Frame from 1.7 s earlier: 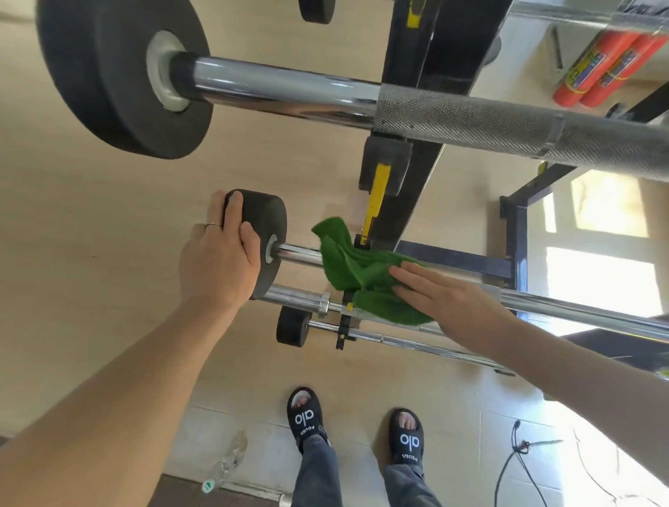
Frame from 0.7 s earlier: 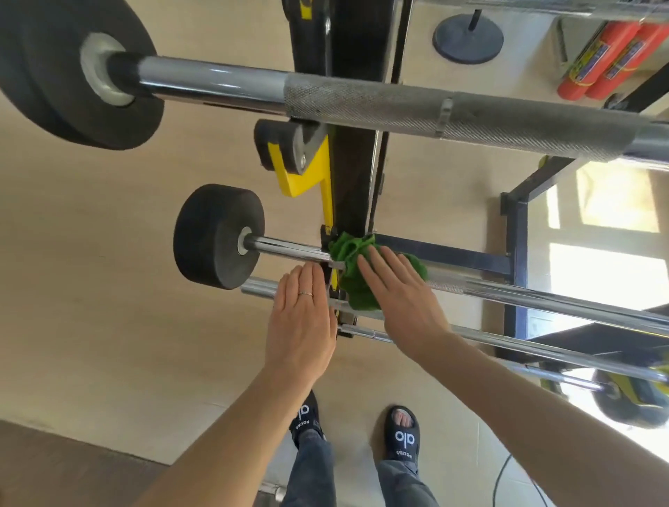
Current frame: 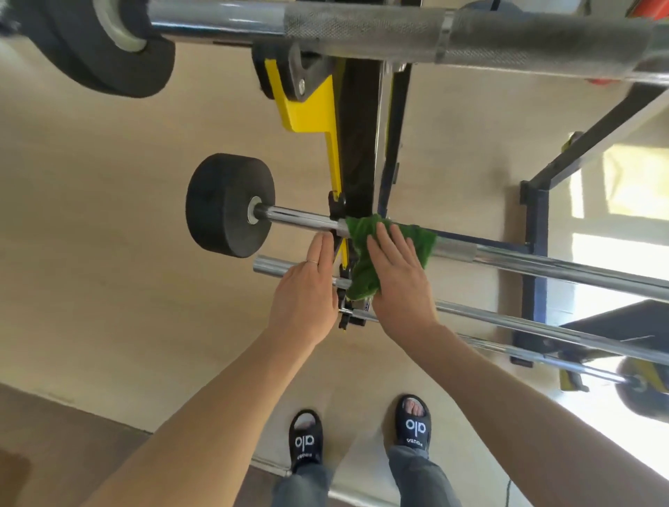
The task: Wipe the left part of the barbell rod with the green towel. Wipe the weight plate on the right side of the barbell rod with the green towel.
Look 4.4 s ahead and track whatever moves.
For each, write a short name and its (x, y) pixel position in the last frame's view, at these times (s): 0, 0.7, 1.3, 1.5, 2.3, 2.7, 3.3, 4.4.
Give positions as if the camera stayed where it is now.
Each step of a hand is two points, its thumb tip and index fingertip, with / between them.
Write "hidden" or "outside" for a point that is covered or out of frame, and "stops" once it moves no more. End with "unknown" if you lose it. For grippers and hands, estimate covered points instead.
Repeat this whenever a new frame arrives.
green towel: (380, 249) (261, 294) (271, 276) (281, 292) (293, 274) (279, 277) (274, 264) (281, 272)
left hand: (338, 284)/(329, 227) (259, 296)/(259, 282) (260, 249)/(272, 244) (280, 264)/(290, 257) (292, 273)/(286, 258) (280, 270)/(279, 258) (277, 265)/(276, 254) (315, 271)/(304, 259)
right hand: (373, 284)/(369, 233) (276, 292)/(278, 278) (276, 292)/(264, 262) (277, 307)/(269, 277) (309, 260)/(318, 259) (311, 262)/(307, 235) (315, 262)/(307, 235) (310, 254)/(315, 240)

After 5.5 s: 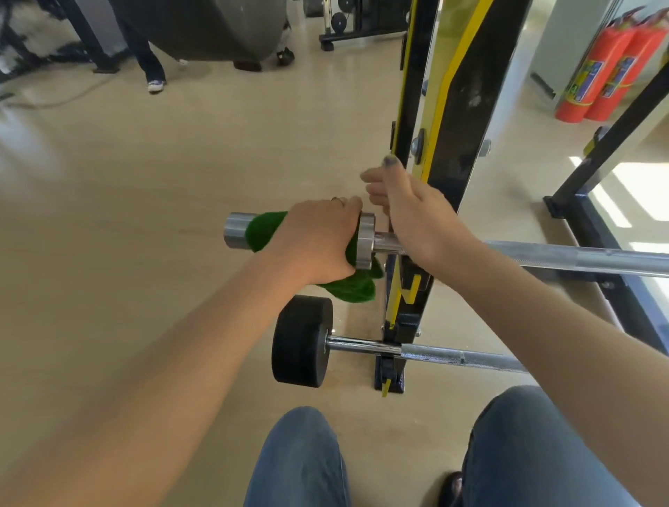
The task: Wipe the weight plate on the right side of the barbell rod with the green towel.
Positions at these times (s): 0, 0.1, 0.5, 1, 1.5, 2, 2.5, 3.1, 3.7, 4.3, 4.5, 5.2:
green towel: (324, 256) (332, 262) (374, 202) (381, 257) (387, 256) (364, 269) (393, 252) (424, 246) (556, 283) (538, 284) (480, 272) (522, 290)
left hand: (366, 256)/(360, 222) (361, 260)/(355, 220) (399, 160)/(394, 171) (402, 236)/(378, 242) (382, 269)/(376, 229) (383, 260)/(378, 245) (400, 239)/(384, 224) (441, 249)/(421, 249) (570, 277)/(559, 238) (556, 265)/(536, 232) (488, 261)/(488, 229) (576, 268)/(549, 241)
right hand: (383, 157)/(357, 176) (427, 159)/(388, 189) (466, 222)/(461, 193) (472, 223)/(463, 201) (471, 225)/(463, 186) (469, 228)/(463, 195) (470, 224)/(459, 204) (462, 221)/(460, 195) (565, 212)/(558, 203) (583, 214)/(568, 225) (587, 228)/(565, 221) (583, 209)/(549, 226)

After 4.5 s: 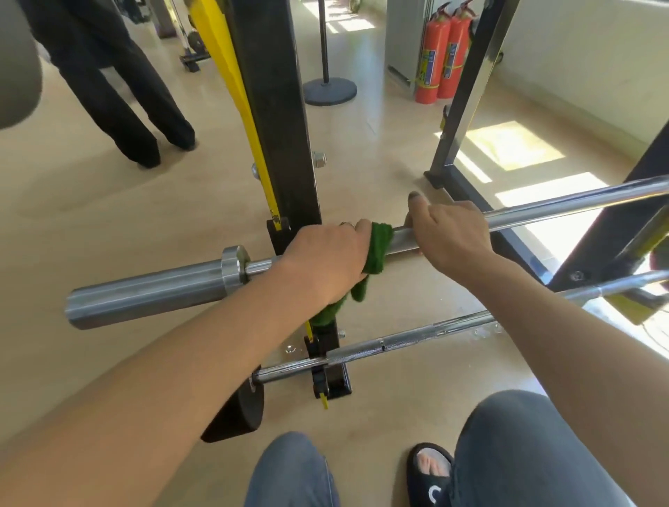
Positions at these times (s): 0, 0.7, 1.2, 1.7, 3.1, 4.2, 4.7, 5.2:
green towel: (361, 270) (399, 275) (389, 266) (517, 230) (524, 254) (641, 213) outside outside
left hand: (364, 258)/(356, 229) (433, 243)/(408, 225) (380, 282)/(365, 253) (398, 263)/(380, 242) (586, 195)/(522, 216) outside/(631, 187) outside outside
right hand: (431, 207)/(417, 204) (420, 193)/(403, 213) (389, 238)/(395, 242) (458, 206)/(464, 229) (610, 178)/(603, 142) outside outside outside

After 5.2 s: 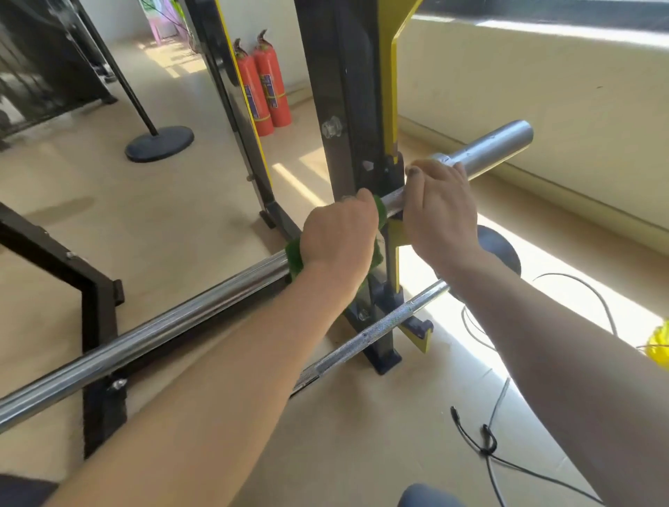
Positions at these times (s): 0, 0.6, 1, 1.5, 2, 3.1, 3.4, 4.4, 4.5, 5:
green towel: (350, 238) (355, 265) (357, 231) (380, 241) (383, 231) (379, 254) (377, 259) (387, 231) (390, 229) (472, 138)
left hand: (355, 232)/(354, 220) (392, 236)/(375, 244) (379, 217)/(376, 202) (387, 211)/(386, 194) (402, 200)/(390, 185) (402, 202)/(372, 200) (401, 201)/(371, 202) (405, 201)/(388, 195) (412, 196)/(390, 196) (490, 90)/(464, 104)
right hand: (422, 173)/(406, 195) (423, 170)/(407, 201) (433, 168)/(411, 189) (437, 168)/(410, 185) (435, 160)/(409, 166) (429, 170)/(411, 202) (428, 177)/(412, 202) (441, 170)/(409, 189) (442, 168)/(400, 187) (547, 144)/(504, 142)

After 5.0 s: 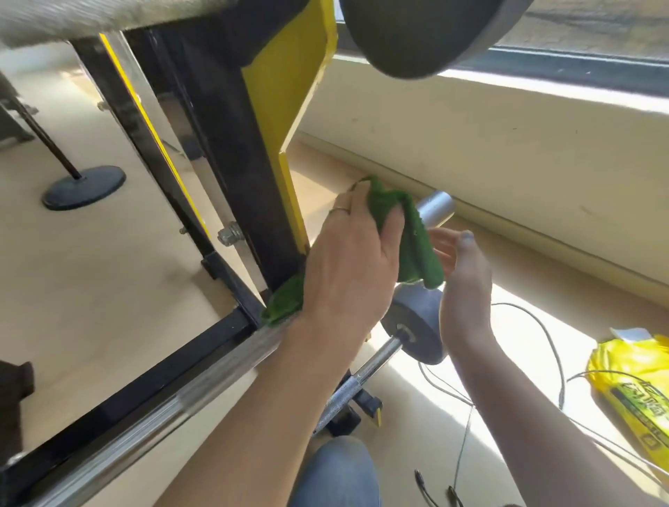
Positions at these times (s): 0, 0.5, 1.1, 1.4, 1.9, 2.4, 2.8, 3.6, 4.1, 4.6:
green towel: (387, 240) (380, 266) (428, 232) (429, 229) (409, 241) (429, 232) (423, 235) (409, 260) (399, 326) (404, 364)
left hand: (396, 199)/(377, 199) (410, 227)/(375, 249) (432, 202)/(415, 206) (429, 222)/(399, 209) (425, 235)/(421, 199) (464, 218)/(441, 213) (427, 229)/(410, 200) (437, 324)/(438, 293) (399, 326)/(383, 330) (400, 343)/(393, 339)
right hand: (465, 235)/(424, 229) (430, 231)/(407, 215) (457, 207)/(431, 218) (466, 200)/(431, 217) (465, 218)/(448, 226) (482, 221)/(450, 221) (487, 223)/(446, 227) (469, 242)/(434, 269) (432, 284)/(420, 306) (418, 305)/(413, 290)

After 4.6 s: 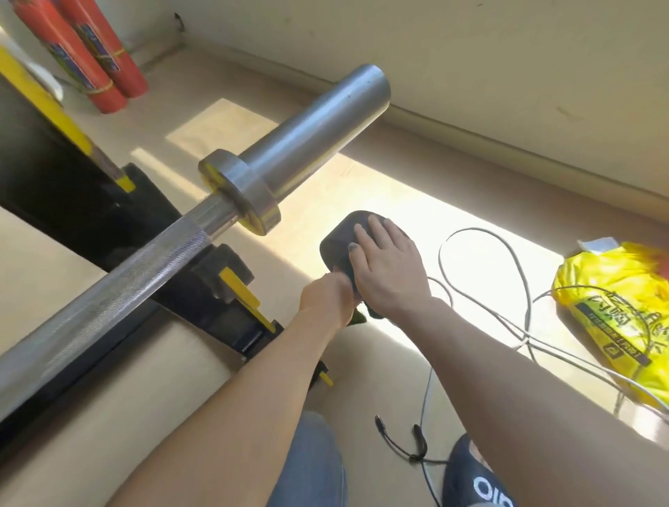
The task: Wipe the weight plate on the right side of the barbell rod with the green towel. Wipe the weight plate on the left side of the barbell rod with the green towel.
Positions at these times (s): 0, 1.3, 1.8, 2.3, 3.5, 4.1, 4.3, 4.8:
green towel: (355, 314) (312, 312) (313, 313) (337, 325) (313, 313) (279, 359) (267, 372) (260, 397)
left hand: (350, 291)/(342, 287) (352, 295)/(345, 279) (330, 313)/(324, 293) (339, 307)/(327, 301) (323, 325)/(319, 294) (267, 405)/(270, 371) (252, 422)/(240, 395) (267, 396)/(257, 392)
right hand: (359, 243)/(356, 225) (360, 240)/(357, 224) (354, 246)/(359, 222) (352, 250)/(358, 222) (348, 255)/(362, 223) (305, 375)/(298, 345) (309, 377)/(301, 343) (299, 377)/(296, 350)

